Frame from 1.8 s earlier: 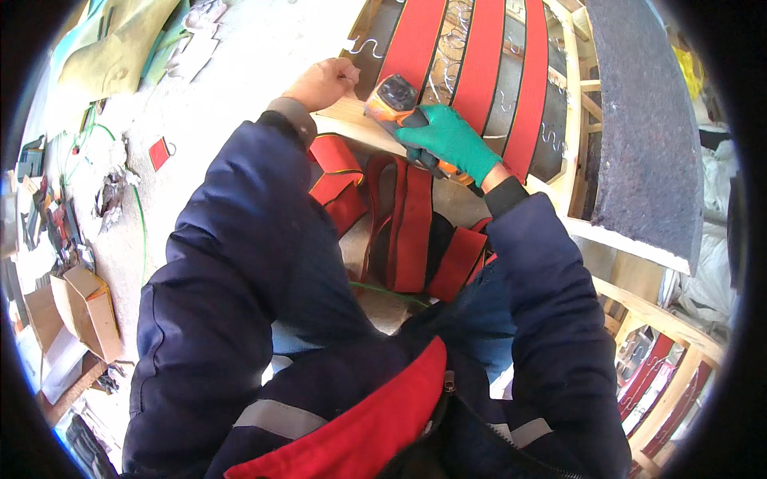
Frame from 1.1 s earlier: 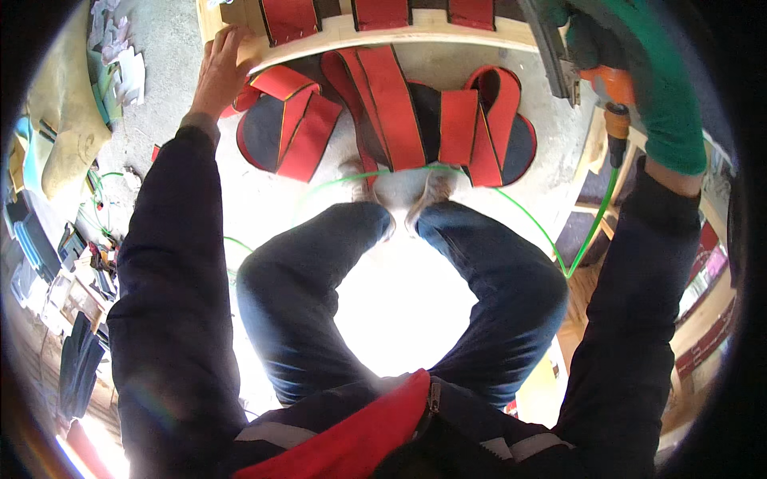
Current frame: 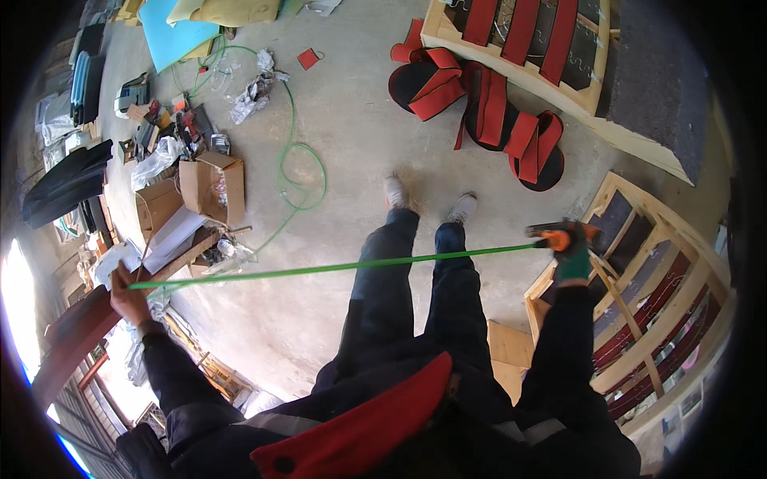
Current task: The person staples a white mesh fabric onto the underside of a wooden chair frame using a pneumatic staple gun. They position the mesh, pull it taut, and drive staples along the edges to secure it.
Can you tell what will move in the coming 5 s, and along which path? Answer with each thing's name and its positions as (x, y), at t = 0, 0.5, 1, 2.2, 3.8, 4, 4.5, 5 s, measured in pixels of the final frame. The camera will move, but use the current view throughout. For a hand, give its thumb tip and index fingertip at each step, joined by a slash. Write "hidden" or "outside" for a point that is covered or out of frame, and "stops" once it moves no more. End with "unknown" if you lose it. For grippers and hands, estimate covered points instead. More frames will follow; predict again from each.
orange pneumatic staple gun: (563, 236) (414, 198) (316, 167) (245, 166) (256, 174) stops
green air hose: (324, 268) (207, 208) (184, 230) (268, 251) (405, 162) stops
left hand: (121, 266)/(124, 268) (84, 261)/(83, 262) (84, 252)/(82, 249) (249, 317)/(249, 319) (211, 216)/(215, 219) (213, 169)/(217, 172) (305, 102)/(308, 104) (414, 85)/(406, 73)
right hand: (567, 227)/(560, 223) (389, 189)/(388, 191) (285, 167)/(296, 170) (506, 150)/(501, 152) (381, 130)/(385, 134) (385, 194)/(389, 198) (424, 148)/(431, 144) (452, 105)/(458, 95)

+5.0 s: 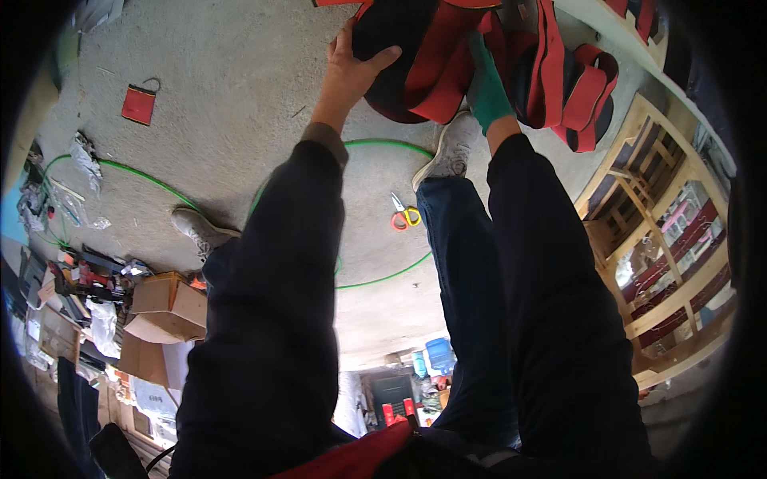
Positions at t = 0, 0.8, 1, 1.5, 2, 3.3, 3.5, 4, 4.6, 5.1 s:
roll of red and black webbing: (413, 60) (107, 279) (123, 248) (137, 240) stops
roll of red and black webbing: (537, 81) (537, 81) (537, 81) (537, 81) (537, 81) (134, 272) (122, 310) (119, 268) stops
left hand: (397, 52)/(351, 22) (95, 283)/(98, 271) (115, 265)/(119, 259) (184, 216)/(191, 205) (480, 106)/(460, 89) (124, 294)/(129, 275) (121, 333)/(125, 316) (118, 282)/(121, 274) (194, 256)/(195, 252) (521, 129)/(509, 124)
right hand: (465, 60)/(465, 36) (112, 254)/(121, 238) (144, 248)/(143, 233) (383, 199)/(383, 194) (549, 131)/(538, 132) (144, 245)/(151, 219) (117, 301)/(120, 277) (109, 252)/(114, 237) (426, 179)/(418, 173) (594, 147)/(592, 151)

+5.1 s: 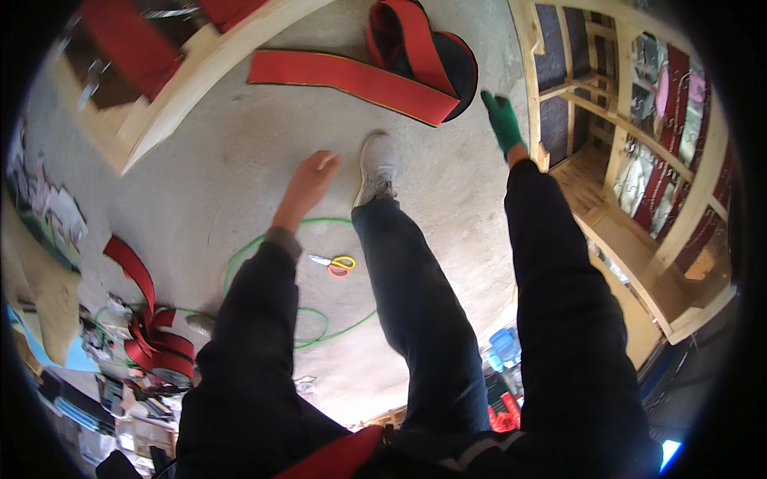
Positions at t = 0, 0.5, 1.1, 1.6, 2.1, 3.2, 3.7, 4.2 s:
roll of red and black webbing: (431, 72) (362, 94) (180, 291) (160, 406) (164, 376) stops
left hand: (334, 164)/(334, 161) (339, 98)/(316, 99) (185, 306)/(179, 292) (162, 416)/(164, 411) (190, 397)/(186, 401) (255, 455)/(254, 450) (237, 451)/(238, 444) (378, 436)/(377, 431)
right hand: (482, 93)/(494, 95) (394, 75)/(398, 62) (200, 283)/(196, 240) (164, 409)/(151, 382) (183, 338)/(189, 326) (493, 335)/(480, 323) (548, 386)/(537, 375) (506, 407)/(496, 375)

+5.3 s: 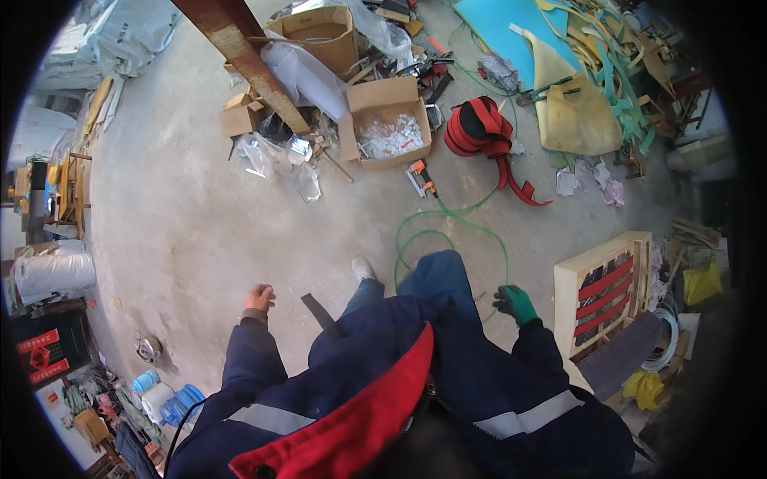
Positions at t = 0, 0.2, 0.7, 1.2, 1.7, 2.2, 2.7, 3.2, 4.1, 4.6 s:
orange pneumatic staple gun: (421, 178) (421, 178) (421, 178) (421, 178) (421, 178) (421, 178) (421, 178) (421, 178) (432, 191) (423, 348)
green air hose: (461, 218) (461, 218) (461, 218) (461, 218) (461, 218) (461, 218) (461, 218) (461, 218) (468, 277) (469, 348)
roll of white mesh fabric: (304, 77) (304, 77) (304, 77) (304, 74) (303, 79) (312, 64) (321, 22) (362, 118) (352, 186) (386, 183)
left hand: (270, 289)/(272, 289) (271, 282)/(273, 282) (283, 181)/(280, 183) (289, 71)/(274, 57) (305, 75)/(290, 75) (311, 52)/(298, 48) outside (312, 87)/(306, 74) (311, 160)/(298, 148) (374, 157)/(365, 141)
right hand: (505, 290)/(500, 291) (497, 255)/(493, 257) (486, 187)/(481, 190) (469, 302)/(466, 307) (432, 262)/(428, 267) (412, 281)/(408, 283) (419, 265)/(414, 267) (446, 210)/(443, 215) (430, 198)/(435, 199) (413, 356)/(415, 358)

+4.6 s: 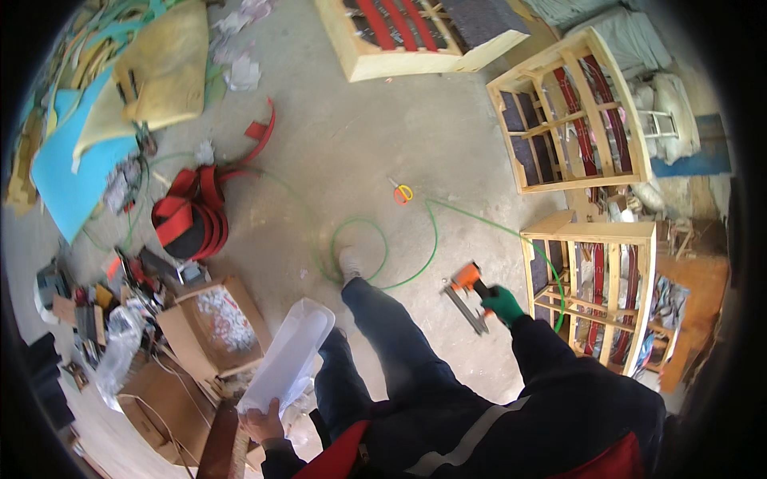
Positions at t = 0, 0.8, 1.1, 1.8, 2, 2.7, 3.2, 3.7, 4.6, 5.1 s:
orange pneumatic staple gun: (471, 296) (509, 266) (503, 289) (517, 217) (532, 183) (543, 175) (534, 201) (504, 215) (520, 182) (516, 186)
green air hose: (461, 212) (495, 225) (497, 227) (507, 173) (546, 183) (563, 169) (510, 165) (530, 195) (482, 167) (467, 174)
roll of white mesh fabric: (288, 357) (427, 137) (459, 111) (478, 108) (485, 117) (504, 144) (485, 177) (465, 195) (487, 186) (479, 188)
left hand: (274, 402)/(259, 409) (417, 157)/(401, 148) (447, 124)/(431, 114) (504, 122)/(509, 122) (520, 133)/(524, 133) (551, 134)/(558, 130) (470, 161)/(447, 184) (439, 189)/(435, 201) (460, 156)/(461, 179) (433, 139)/(435, 153)
right hand: (479, 304)/(481, 297) (515, 273)/(509, 277) (510, 294)/(504, 299) (523, 219)/(521, 225) (535, 185)/(540, 192) (542, 173)/(540, 176) (542, 198)/(539, 202) (521, 211)/(515, 215) (538, 178)/(530, 183) (535, 182)/(528, 187)

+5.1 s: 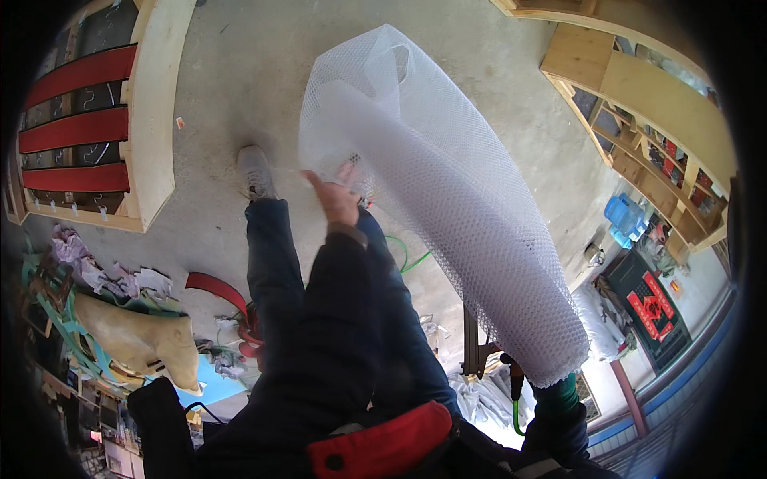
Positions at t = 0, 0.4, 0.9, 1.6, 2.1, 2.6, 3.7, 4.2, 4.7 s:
orange pneumatic staple gun: (489, 353) (507, 316) (473, 229) (462, 333) (405, 380) (351, 373) (130, 306) (109, 349) (68, 284)
green air hose: (416, 262) (445, 277) (440, 314) (423, 295) (417, 322) (326, 400) (370, 441) (365, 433) (358, 422)
roll of white mesh fabric: (449, 204) (427, 121) (285, 14) (207, 108) (95, 210) hidden (101, 131) stops
left hand: (318, 168)/(341, 160) outside unknown
right hand: (524, 346)/(517, 332) (532, 327)/(526, 307) (499, 246)/(490, 218) (480, 358)/(469, 331) (419, 386)/(405, 381) (373, 391)/(363, 374) (156, 340)/(147, 302) (129, 378)/(114, 344) (74, 306)/(70, 268)

